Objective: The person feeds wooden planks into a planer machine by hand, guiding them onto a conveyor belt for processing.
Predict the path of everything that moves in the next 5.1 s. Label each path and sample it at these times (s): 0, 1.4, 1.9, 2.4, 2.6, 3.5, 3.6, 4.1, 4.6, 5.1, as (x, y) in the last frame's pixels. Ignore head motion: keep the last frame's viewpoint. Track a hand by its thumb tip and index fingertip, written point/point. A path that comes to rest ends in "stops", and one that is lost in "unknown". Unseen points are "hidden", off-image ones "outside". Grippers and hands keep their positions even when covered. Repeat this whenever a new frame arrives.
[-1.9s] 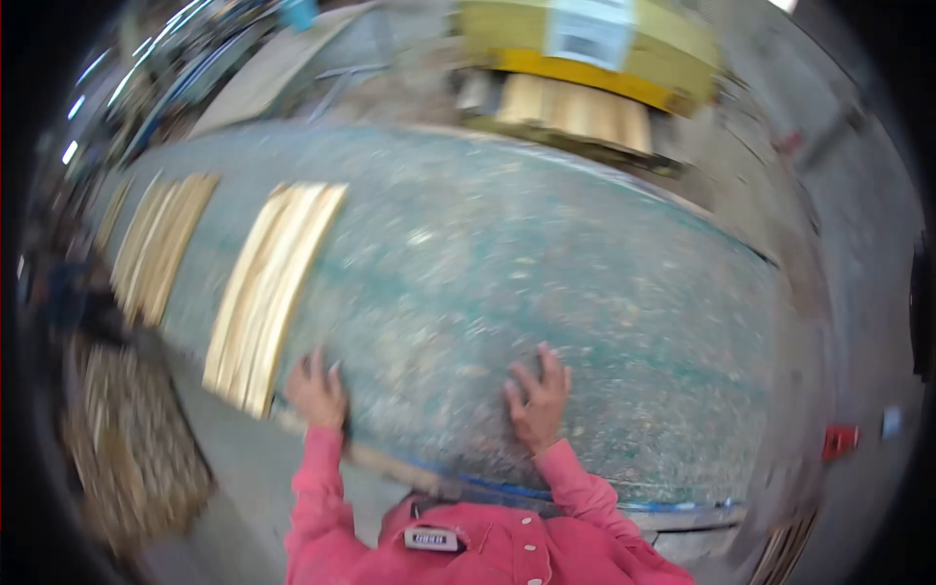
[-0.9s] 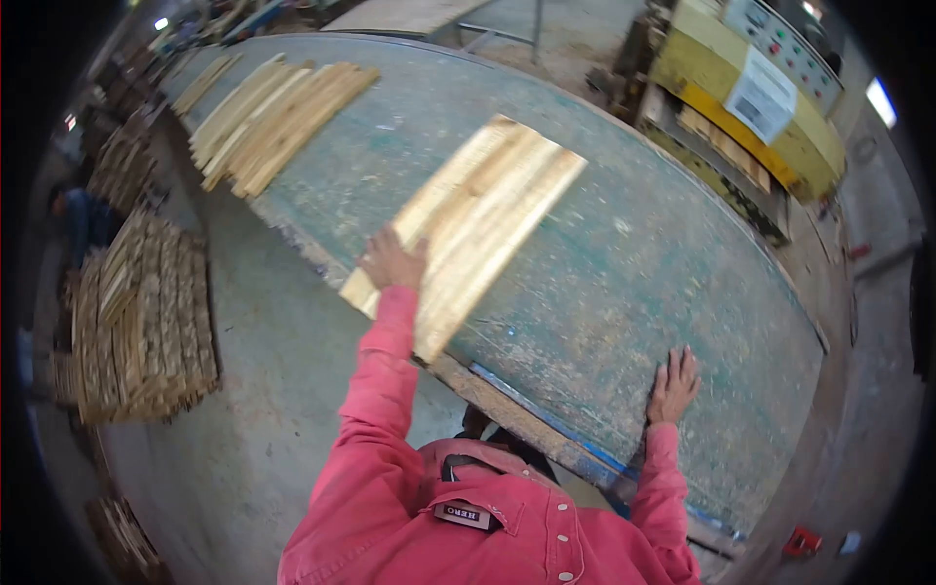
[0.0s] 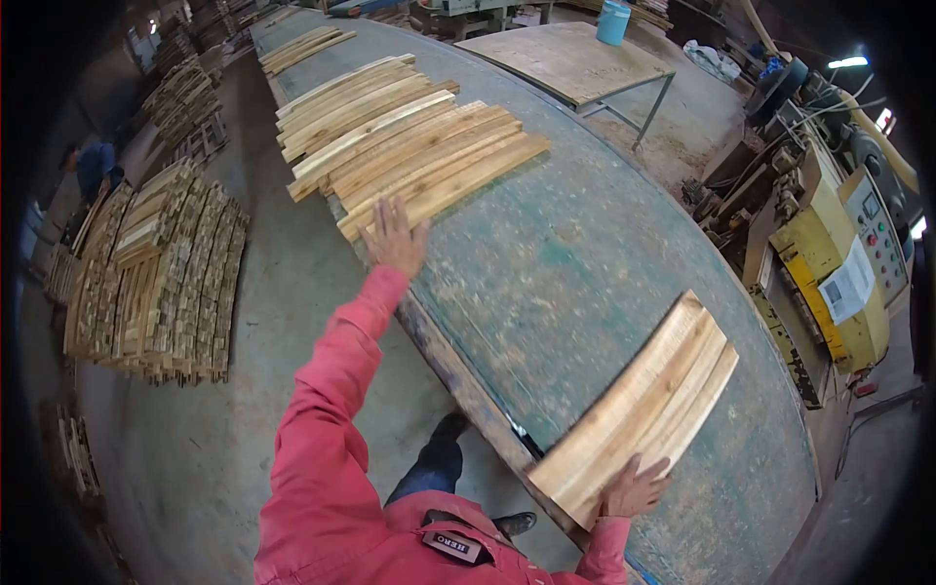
bunch of pale wooden planks: (652, 409) (653, 414) (660, 417) (646, 417) (641, 414) (710, 475) (710, 476) (712, 471) (752, 346) (783, 283)
bunch of brown wooden planks: (421, 155) (421, 155) (446, 185) (489, 231) (564, 301) (685, 391) (684, 393) (684, 392) (716, 277) (740, 225)
single brown wooden plank: (456, 184) (478, 230) (488, 248) (514, 280) (586, 359) (688, 427) (688, 428) (693, 428) (735, 305) (763, 258)
left hand: (424, 224)/(396, 196) (449, 241)/(449, 229) (405, 179)/(389, 166) (457, 234)/(443, 216) (537, 306)/(520, 283) (674, 420)/(661, 396) (667, 433)/(661, 398) (664, 459)/(645, 418) (744, 321)/(718, 290) (663, 388)/(665, 366)
right hand: (639, 459)/(667, 460) (640, 456)/(669, 460) (641, 455)/(670, 459) (638, 455)/(672, 456) (634, 459)/(673, 464) (699, 527)/(720, 543) (699, 530)/(716, 549) (698, 532)/(720, 545) (774, 389)/(788, 401) (737, 464)/(735, 477)

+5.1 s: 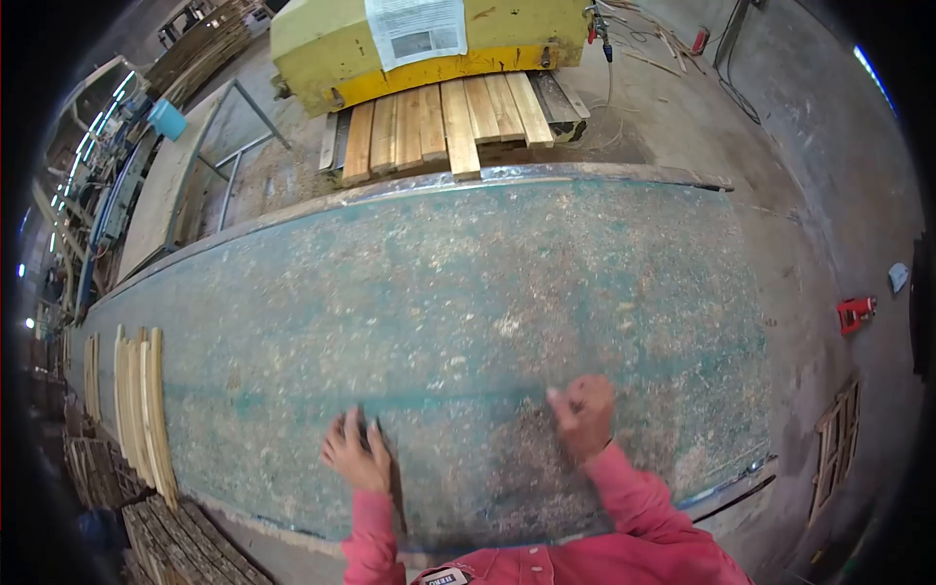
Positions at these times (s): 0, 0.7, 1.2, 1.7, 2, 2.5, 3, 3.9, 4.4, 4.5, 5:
bunch of mixed-tone wooden planks: (146, 409) (146, 409) (146, 409) (146, 409) (146, 409) (150, 416) (156, 410) (160, 404) (180, 402) (191, 400) (277, 395)
left hand: (372, 427)/(352, 410) (356, 578)/(346, 569) outside (200, 552)/(187, 547) (163, 520)/(161, 518) (142, 467)/(149, 465) (142, 470)/(149, 473) (135, 443)/(131, 443) (153, 445)/(145, 443) (160, 448)/(149, 443) (214, 452)/(190, 429)
right hand: (553, 395)/(568, 408) (414, 573)/(433, 574) outside (207, 548)/(213, 546) (165, 508)/(157, 493) (164, 504)/(153, 475) (164, 486)/(159, 475) (160, 467)/(158, 456) (179, 481)/(177, 470) (192, 488)/(195, 480) (258, 498)/(294, 508)

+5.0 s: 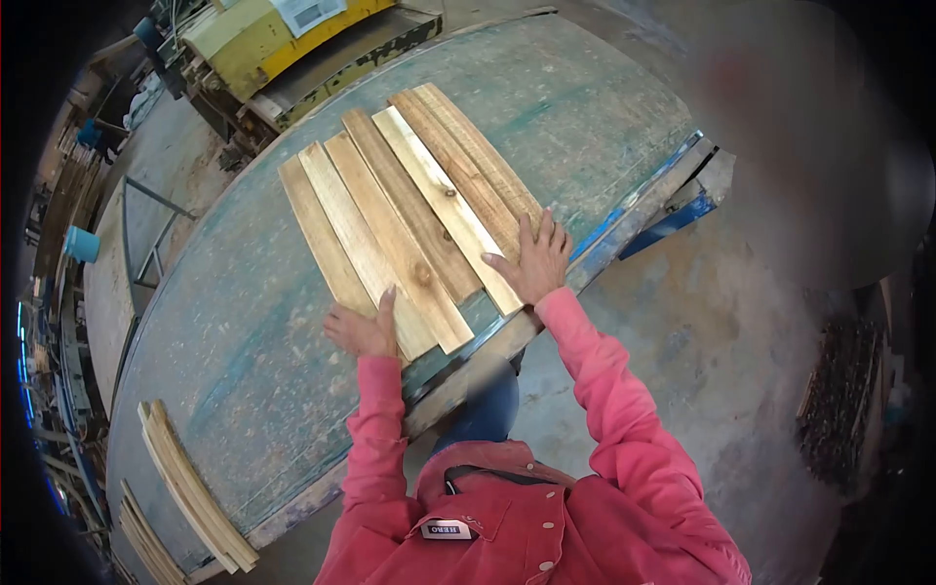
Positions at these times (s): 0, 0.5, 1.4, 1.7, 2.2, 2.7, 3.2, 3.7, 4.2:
bunch of mixed-tone wooden planks: (417, 212) (445, 160) (432, 155) (401, 126) (303, 82) (303, 82) (303, 82) hidden hidden
left hand: (392, 291)/(340, 306) (491, 254)/(428, 218) (487, 244)/(413, 209) (444, 184)/(379, 162) (332, 141)/(309, 134) (503, 286)/(492, 276) (474, 447)/(464, 443) outside outside
right hand: (486, 259)/(531, 214) (547, 235)/(555, 165) (564, 198)/(560, 138) (509, 147)/(511, 100) (406, 75)/(415, 76) (496, 215)/(511, 216) (471, 386)/(489, 375) outside (272, 567)/(252, 570)

